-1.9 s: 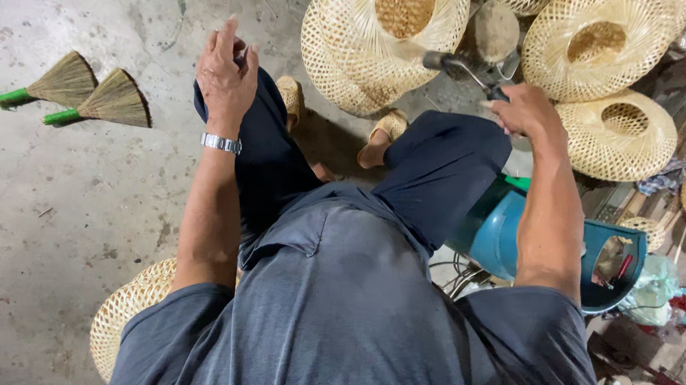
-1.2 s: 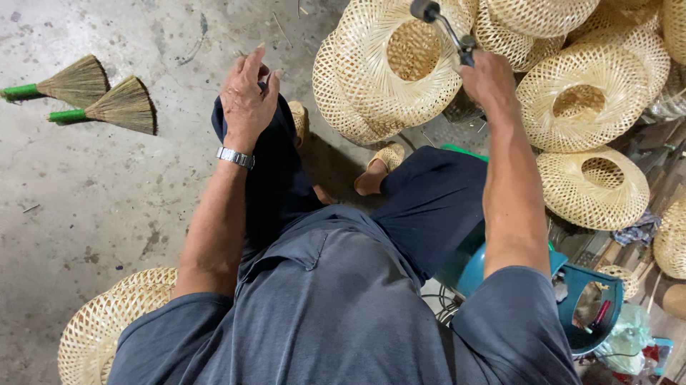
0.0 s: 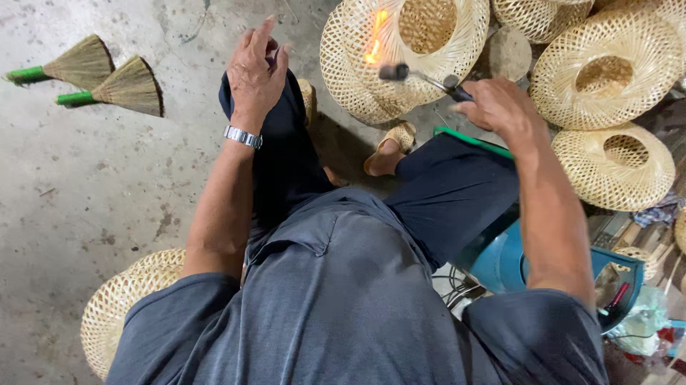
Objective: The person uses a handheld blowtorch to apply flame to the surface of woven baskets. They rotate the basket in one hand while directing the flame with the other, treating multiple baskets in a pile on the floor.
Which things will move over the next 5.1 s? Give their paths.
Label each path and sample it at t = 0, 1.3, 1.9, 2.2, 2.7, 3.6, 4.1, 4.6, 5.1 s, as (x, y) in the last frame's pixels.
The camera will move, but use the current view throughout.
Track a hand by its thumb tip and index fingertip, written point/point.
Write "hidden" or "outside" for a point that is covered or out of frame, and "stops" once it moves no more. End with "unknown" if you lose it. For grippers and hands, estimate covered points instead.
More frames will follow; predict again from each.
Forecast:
gas blowtorch: (429, 80) (511, 103) (560, 87) (557, 63) (503, 62) (495, 49) (459, 64) (465, 65) (474, 43)
round woven bamboo basket: (413, 37) (411, 24) outside outside outside outside outside outside outside
left hand: (284, 48)/(271, 21) (428, 6)/(416, 14) outside outside outside outside outside outside outside
right hand: (461, 105)/(475, 97) (514, 136)/(522, 133) (541, 144)/(535, 147) (538, 140)/(532, 141) (508, 133)/(504, 135) (492, 129)/(489, 139) (483, 131)/(486, 147) (487, 132)/(483, 137) (486, 126)/(483, 139)

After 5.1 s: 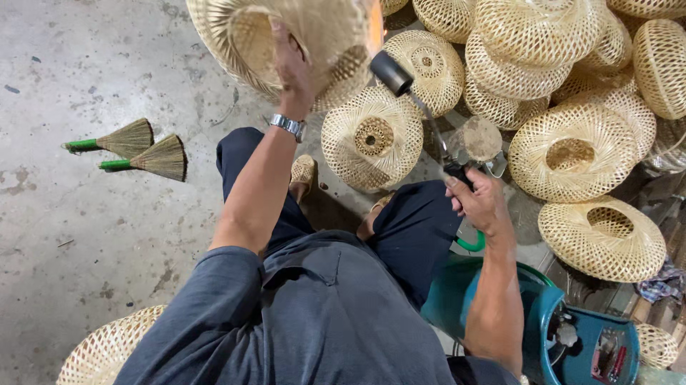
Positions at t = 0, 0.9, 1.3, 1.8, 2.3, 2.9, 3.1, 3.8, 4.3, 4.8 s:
gas blowtorch: (430, 118) (437, 112) (462, 81) (520, 70) (591, 72) (579, 106) (538, 130) (513, 89) (540, 71) (485, 112)
round woven bamboo basket: (284, 41) (278, 43) (287, 29) (331, 47) (351, 86) (319, 71) (308, 49) (315, 50) (324, 53) (273, 33)
left hand: (267, 28)/(266, 16) (300, 40)/(301, 46) (320, 55)/(312, 57) (314, 69)/(311, 49) (273, 59)/(299, 49) (279, 97)/(302, 86) (282, 88)/(306, 76) (281, 65)/(309, 54) (272, 75)/(300, 66) (243, 65)/(274, 51)
right hand: (447, 178)/(448, 190) (463, 162)/(462, 160) (483, 147)/(480, 142) (557, 131)/(553, 134) (633, 141)/(624, 158) (619, 168)/(608, 175) (583, 182)/(574, 188) (543, 147)/(535, 152) (571, 129)/(567, 145) (524, 163)/(519, 170)

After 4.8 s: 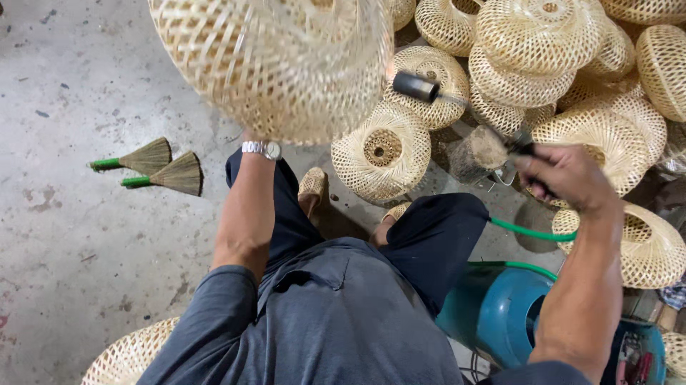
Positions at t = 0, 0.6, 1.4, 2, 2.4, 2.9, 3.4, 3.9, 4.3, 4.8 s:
gas blowtorch: (479, 115) (475, 101) (489, 75) (444, 80) (445, 120) (476, 103) (476, 86) (519, 49) (482, 104) (442, 135)
round woven bamboo basket: (273, 48) (283, 55) (317, 51) (298, 49) (280, 39) (268, 44) (311, 48) (306, 63) (312, 49) (297, 49)
left hand: (245, 79)/(274, 65) (234, 83)/(264, 71) (240, 83)/(273, 70) (237, 63)/(263, 53) (220, 64)/(242, 43) (217, 69)/(247, 53) (228, 70)/(259, 59) (244, 69)/(270, 59) (250, 69)/(276, 62) (241, 63)/(266, 52)
right hand: (519, 163)/(515, 170) (509, 146)/(507, 155) (522, 124)/(518, 137) (499, 133)/(492, 137) (502, 160)/(495, 156) (518, 143)/(515, 153) (535, 127)/(530, 133) (562, 99)/(555, 111) (516, 142)/(514, 155) (498, 165)/(489, 164)

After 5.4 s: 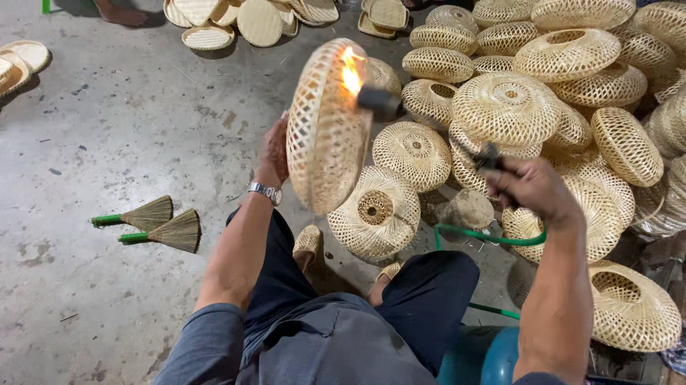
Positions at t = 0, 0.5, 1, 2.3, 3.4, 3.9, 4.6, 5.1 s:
gas blowtorch: (445, 133) (429, 135) (442, 135) hidden (408, 191) (364, 179) (393, 227) (425, 215)
round woven bamboo basket: (329, 126) (219, 108) (83, 271) outside (119, 365) stops
left hand: (281, 119)/(299, 119) (161, 118)/(186, 99) (92, 239)/(80, 234) outside (287, 210)/(271, 180) (288, 206)/(270, 180) (291, 204)/(275, 183) (293, 202)/(280, 178)
right hand: (489, 179)/(482, 180) (460, 175)/(462, 181) (460, 164)/(467, 176) (421, 178)/(427, 185) (419, 204)/(428, 207) (378, 196)/(385, 196) (403, 238)/(414, 234) (439, 229)/(452, 233)

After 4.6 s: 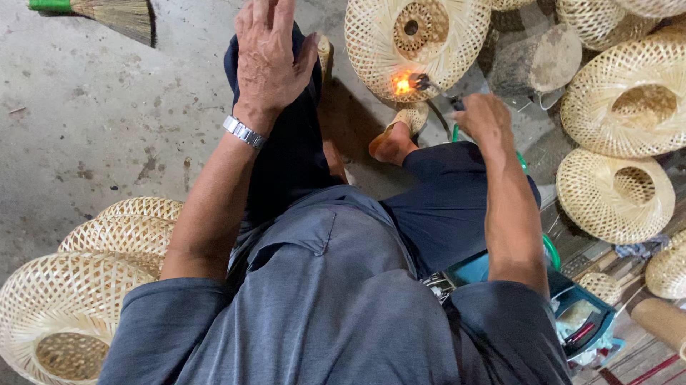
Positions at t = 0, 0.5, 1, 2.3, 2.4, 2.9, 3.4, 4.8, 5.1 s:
gas blowtorch: (442, 94) (489, 83) (506, 60) (418, 3) (399, 22) (411, 87) (458, 30) (509, 60) (447, 83)
round woven bamboo basket: (417, 37) (417, 37) (417, 37) (417, 37) (417, 37) (417, 37) (417, 37) (402, 56) (397, 63)
left hand: (311, 38)/outside (315, 37)/outside (325, 29)/outside (317, 39)/outside (317, 36)/outside (318, 23)/outside (313, 32)/outside (375, 118)/(385, 83) (363, 102)/(368, 89)
right hand: (450, 115)/(466, 112) (498, 111)/(511, 120) (514, 93)/(515, 107) (426, 38)/(438, 38) (422, 51)/(431, 53) (430, 109)/(440, 103) (468, 67)/(476, 68) (505, 89)/(513, 96) (456, 115)/(458, 117)

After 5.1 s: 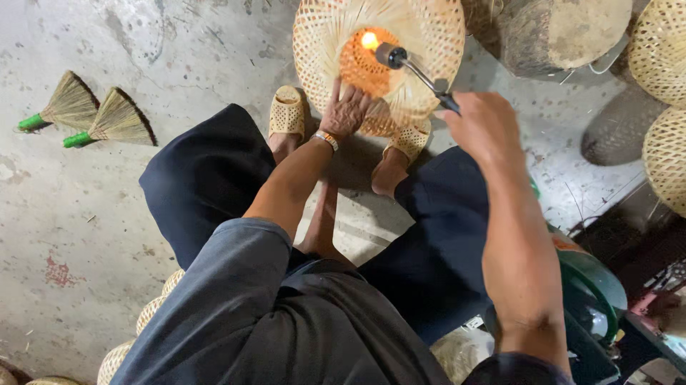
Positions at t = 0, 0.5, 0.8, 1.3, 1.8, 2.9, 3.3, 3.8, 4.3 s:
gas blowtorch: (420, 75) (392, 79) (414, 87) (422, 37) (388, 77) outside outside (486, 25) (356, 154)
round woven bamboo basket: (378, 53) (385, 45) (385, 45) (385, 45) (385, 45) (361, 51) (320, 34) outside outside
left hand: (363, 109)/(364, 92) (354, 143)/(357, 132) (363, 163)/(367, 143) (336, 145)/(332, 106) (346, 152)/(345, 117) (384, 128)/(383, 78) (368, 95)/(342, 59) outside outside
right hand: (445, 114)/(454, 111) (418, 99)/(425, 96) (432, 100)/(434, 96) (437, 60)/(441, 57) (398, 94)/(411, 89) (501, 30)/(507, 43) (484, 47)/(497, 59) (533, 193)/(526, 180) (408, 262)/(424, 243)

